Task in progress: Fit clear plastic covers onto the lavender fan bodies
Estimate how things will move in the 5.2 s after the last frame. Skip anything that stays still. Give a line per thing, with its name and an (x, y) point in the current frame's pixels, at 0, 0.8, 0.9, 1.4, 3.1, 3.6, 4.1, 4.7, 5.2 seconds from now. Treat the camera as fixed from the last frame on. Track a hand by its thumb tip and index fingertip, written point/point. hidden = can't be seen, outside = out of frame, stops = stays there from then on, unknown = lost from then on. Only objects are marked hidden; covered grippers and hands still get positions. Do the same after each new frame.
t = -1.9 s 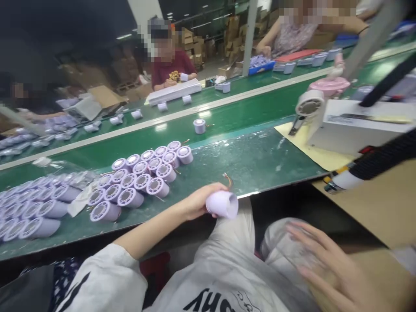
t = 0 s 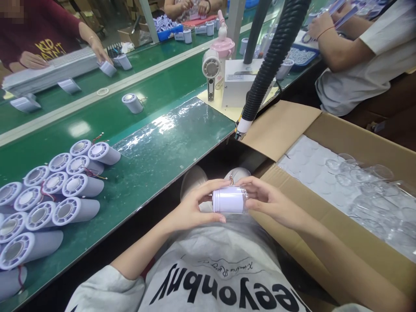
lavender fan body: (228, 200) (228, 204) (228, 205) (226, 200) (127, 105) stops
lavender fan body: (75, 210) (75, 210) (75, 210) (75, 210) (75, 210) (116, 184) (164, 187) (229, 190) (232, 192)
clear plastic cover: hidden hidden hidden hidden hidden hidden (217, 194) (246, 187) (247, 193)
left hand: (226, 225)/(231, 183) (224, 231)/(231, 187) (224, 230)/(231, 188) (225, 220)/(226, 186) (93, 126)/(87, 126) outside unknown
right hand: (241, 201)/(235, 189) (237, 181)/(229, 207) (236, 182)/(228, 209) (245, 202)/(227, 193) unknown

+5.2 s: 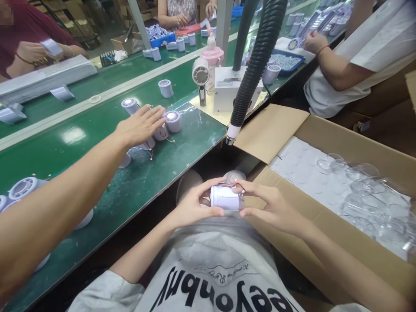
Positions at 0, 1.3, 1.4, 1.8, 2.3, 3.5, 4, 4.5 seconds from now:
lavender fan body: (225, 198) (230, 207) (230, 207) (228, 202) (233, 207) (124, 74) (134, 99) (134, 99)
lavender fan body: (173, 120) (173, 120) (173, 120) (173, 120) (173, 120) (173, 120) (173, 120) (189, 126)
clear plastic cover: (238, 198) (243, 207) (243, 208) (239, 202) (242, 207) hidden hidden hidden
left hand: (226, 215)/(227, 180) (225, 232)/(233, 189) (226, 232)/(233, 189) (226, 223)/(227, 187) (227, 230)/(232, 188) (136, 69)/(127, 68) (173, 108)/(162, 109) (197, 131)/(185, 120)
right hand: (238, 212)/(231, 190) (242, 185)/(236, 208) (240, 184)/(235, 211) (241, 193)/(234, 203) (246, 221)/(234, 190) unknown

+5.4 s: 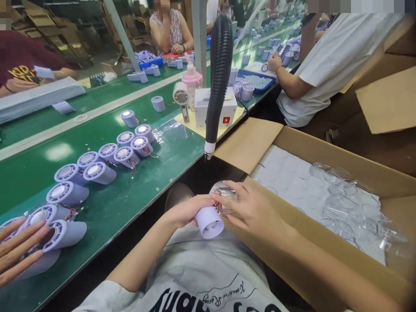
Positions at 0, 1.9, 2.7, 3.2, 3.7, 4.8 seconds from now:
lavender fan body: (209, 221) (222, 216) (223, 220) (224, 224) (217, 182) (220, 211)
clear plastic cover: (223, 196) (235, 217) (236, 220) (238, 225) (225, 187) (232, 212)
left hand: (213, 196)/(219, 207) (221, 230)/(221, 195) (221, 247)/(225, 200) (221, 253)/(224, 202) (213, 185)/(213, 168) (215, 236)/(221, 195)
right hand: (227, 210)/(214, 197) (235, 231)/(229, 209) (235, 231)/(230, 207) (238, 239)/(232, 210) (225, 191)/(225, 179) (231, 200)/(229, 211)

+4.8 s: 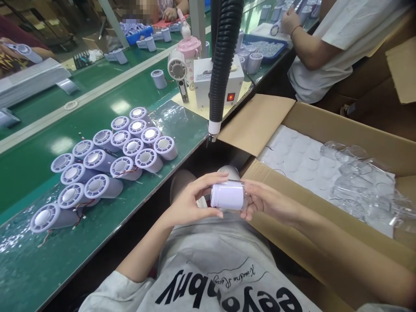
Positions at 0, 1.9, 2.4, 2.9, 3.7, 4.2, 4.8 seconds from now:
lavender fan body: (228, 196) (126, 78) (128, 93) stops
lavender fan body: (139, 115) (139, 115) (139, 115) (163, 139) (218, 193) (216, 200) (219, 193)
clear plastic cover: hidden (342, 147) hidden hidden (231, 198) (233, 186) (231, 195)
left hand: (223, 221)/(228, 180) (138, 80)/(123, 81) (138, 101)/(133, 104) unknown
right hand: (240, 184)/(237, 195) (331, 132)/(332, 132) unknown

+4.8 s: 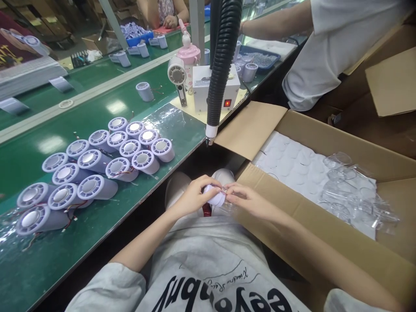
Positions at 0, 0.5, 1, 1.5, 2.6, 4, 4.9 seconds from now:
lavender fan body: (215, 195) (224, 196) (225, 200) (227, 205) (226, 199) (225, 202) (172, 117)
clear plastic cover: (227, 198) (234, 195) (237, 200) (240, 206) (239, 201) (233, 200) hidden
left hand: (221, 189)/(223, 190) (227, 213)/(228, 183) (225, 222)/(228, 181) (226, 232)/(231, 188) (223, 221)/(225, 176) (220, 224)/(224, 181) unknown
right hand: (223, 199)/(225, 204) (236, 190)/(241, 197) (236, 216)/(232, 193) (239, 209)/(234, 192) (235, 182)/(225, 203) (236, 210)/(224, 186) unknown

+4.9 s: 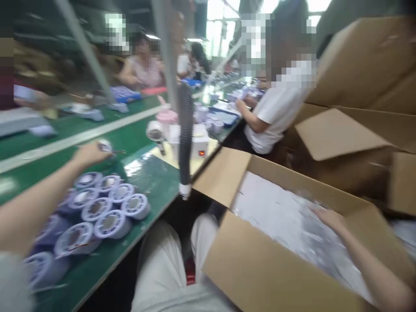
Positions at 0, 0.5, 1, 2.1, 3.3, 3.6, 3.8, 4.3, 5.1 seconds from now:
lavender fan body: (153, 171) (137, 142) (137, 142) (137, 142) (137, 142) (137, 142) (137, 142) hidden hidden
lavender fan body: (136, 207) (136, 207) (159, 220) (200, 258) (205, 271) (202, 267) (194, 257) (204, 256) (193, 271)
clear plastic cover: hidden hidden hidden (212, 256) (218, 271) (219, 266) (359, 286) (353, 262) hidden

